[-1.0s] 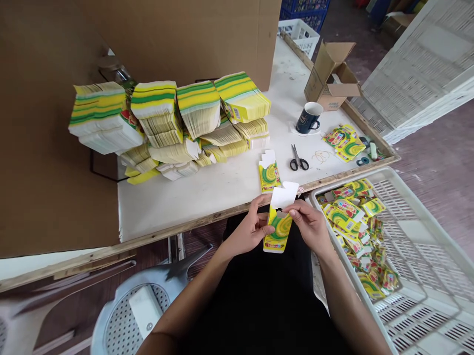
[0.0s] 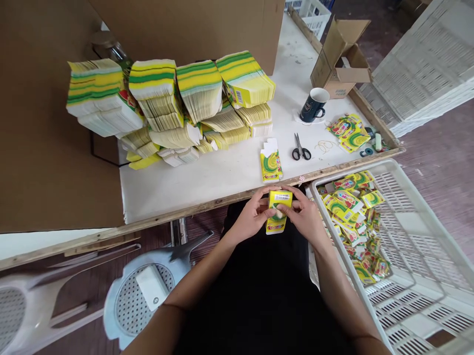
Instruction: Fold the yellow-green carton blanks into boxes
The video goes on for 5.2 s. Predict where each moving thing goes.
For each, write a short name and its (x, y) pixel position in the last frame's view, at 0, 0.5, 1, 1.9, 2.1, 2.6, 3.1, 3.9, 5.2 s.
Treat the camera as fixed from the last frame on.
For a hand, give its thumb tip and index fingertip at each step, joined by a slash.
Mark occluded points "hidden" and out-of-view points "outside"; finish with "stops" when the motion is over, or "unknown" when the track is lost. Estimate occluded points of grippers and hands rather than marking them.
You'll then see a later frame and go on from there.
yellow-green carton: (278, 210) (361, 198) hidden hidden hidden hidden hidden hidden hidden
yellow-green carton: (271, 162) (271, 162) (270, 160) (269, 188) (268, 187) (275, 188) (282, 206) (280, 209) hidden
yellow-green carton: hidden hidden hidden (266, 150) (266, 150) (266, 150) (266, 150) (266, 150) (268, 160)
left hand: (280, 211)/(278, 190) (279, 188)/(279, 174) (273, 185)/(276, 176) (264, 192)/(279, 190) (267, 188)/(277, 188) (276, 193)/(262, 174) (281, 211)/(276, 186) (283, 206)/(282, 187) (272, 200)/(273, 189)
right hand: (279, 203)/(282, 188) (344, 188)/(348, 184) (276, 170)/(281, 165) (280, 191)/(280, 190) (275, 195)/(276, 192) (280, 195)/(285, 189) (292, 197)/(290, 196) (285, 199)/(287, 189) (276, 171)/(282, 165)

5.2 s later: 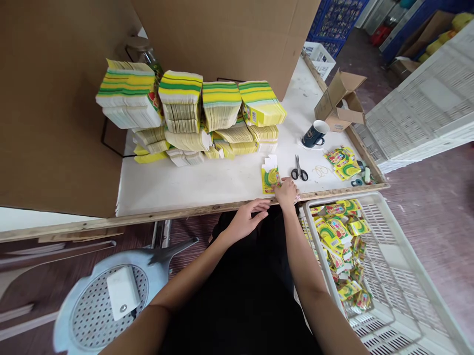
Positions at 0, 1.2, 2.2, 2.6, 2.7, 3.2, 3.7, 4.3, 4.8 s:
yellow-green carton: (270, 176) (282, 197) (272, 206) (279, 204) (283, 210) (286, 225) (284, 226) (289, 232) hidden
left hand: (268, 213)/(270, 203) (271, 203)/(279, 200) (269, 204)/(273, 204) (277, 213)/(263, 188) (278, 215)/(269, 190) (280, 228)/(277, 202) (279, 222)/(281, 204) (286, 225)/(285, 203) (275, 216)/(276, 202)
right hand: (274, 187)/(280, 182) (276, 208)/(273, 208) (273, 214)/(270, 222) (280, 211)/(281, 205) (283, 212)/(285, 199) (289, 213)/(285, 212) (285, 217)/(285, 205) (291, 213)/(291, 206) (286, 188)/(290, 185)

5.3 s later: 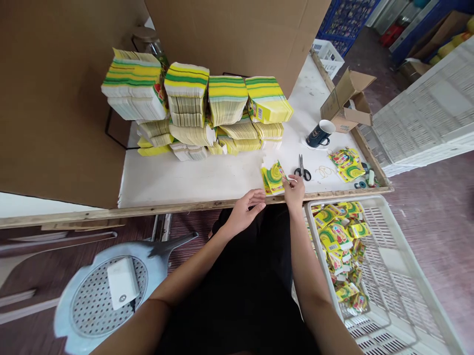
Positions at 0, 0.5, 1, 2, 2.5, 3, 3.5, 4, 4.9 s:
yellow-green carton: (273, 176) (272, 198) (277, 199) (285, 228) (282, 225) (289, 228) hidden hidden hidden
yellow-green carton: hidden (271, 176) (271, 176) (271, 176) (271, 176) (271, 176) (271, 176) (271, 170) (275, 204)
left hand: (267, 203)/(265, 192) (268, 202)/(279, 195) (274, 203)/(265, 189) (283, 228)/(284, 203) (282, 223)/(286, 205) (290, 225)/(288, 203) (276, 211)/(276, 198) (263, 198)/(258, 186) (273, 203)/(278, 203)
right hand: (284, 179)/(288, 177) (276, 209)/(278, 206) (278, 210)/(278, 214) unknown

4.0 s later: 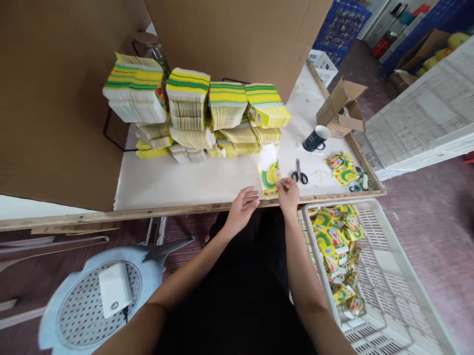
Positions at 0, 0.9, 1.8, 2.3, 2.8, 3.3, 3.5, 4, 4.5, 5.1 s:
yellow-green carton: (270, 174) (274, 207) (282, 230) (283, 230) (281, 228) (346, 224) hidden hidden hidden hidden
bundle of yellow-green carton blanks: (267, 106) (267, 106) (267, 106) (267, 106) (267, 106) (267, 106) (267, 106) (263, 105) (263, 105) (274, 159)
left hand: (261, 200)/(257, 188) (272, 206)/(276, 205) (280, 231)/(278, 213) (281, 226)/(283, 209) (282, 223)/(283, 205) (282, 215)/(279, 195) (261, 198)/(261, 190) (244, 194)/(246, 190) (244, 195)/(246, 190) (243, 192)/(241, 180)
right hand: (276, 183)/(279, 182) (276, 217)/(275, 216) (290, 221)/(285, 220) (299, 222)/(289, 213) (283, 218)/(286, 208) (332, 214)/(341, 212) (327, 189)/(345, 182) (250, 100)/(271, 85) (247, 100)/(270, 87) (273, 176)/(268, 142)

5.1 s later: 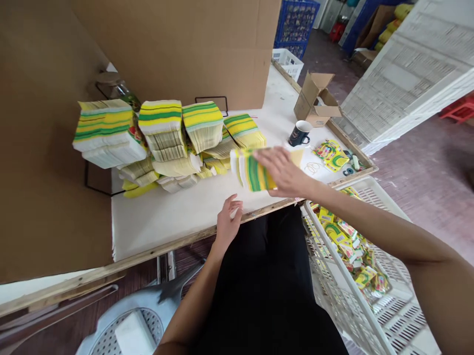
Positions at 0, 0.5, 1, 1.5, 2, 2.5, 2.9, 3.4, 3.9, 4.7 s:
bundle of yellow-green carton blanks: (263, 169) (260, 180) (269, 179) (271, 182) (270, 181) (272, 182) (274, 182) (273, 181) (273, 182) (270, 179)
black-handled scissors: (292, 173) (292, 173) (292, 172) (287, 176) (291, 173) (299, 195) (289, 198) (304, 172) stops
left hand: (242, 206)/(237, 195) (252, 203)/(236, 184) (262, 204)/(259, 191) (270, 178)/(271, 177) (267, 174)/(268, 176) (266, 172)/(268, 177) (266, 171)/(266, 176) (265, 157)/(260, 165) (265, 160)/(264, 165) (251, 171)/(256, 173)
right hand: (267, 184)/(253, 154) (276, 187)/(261, 186) (294, 174)/(298, 171) (290, 179)/(296, 175) (290, 177)/(294, 180) (303, 189)/(289, 203) (290, 190)/(282, 206) (298, 171)/(298, 172) (281, 176)/(279, 173) (272, 188)/(266, 184)

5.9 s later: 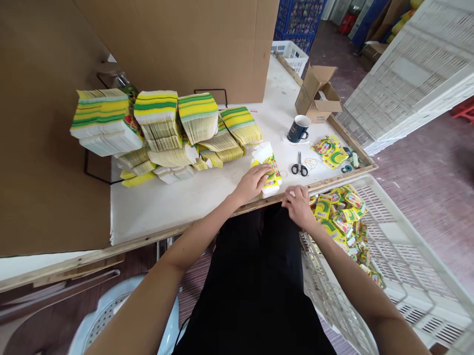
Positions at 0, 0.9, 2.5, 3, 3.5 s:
bundle of yellow-green carton blanks: (267, 171) (266, 174) (269, 190) stops
yellow-green carton: hidden hidden (262, 168) (266, 172) (274, 208)
left hand: (267, 176)/(273, 171) (272, 187)/(277, 180) (256, 177)/(250, 180) (260, 186)/(253, 192) (270, 217)/(285, 210)
right hand: (285, 202)/(282, 206) (285, 171)/(280, 179) (284, 186)/(281, 178) (282, 188)/(282, 182) (284, 216)/(284, 213)

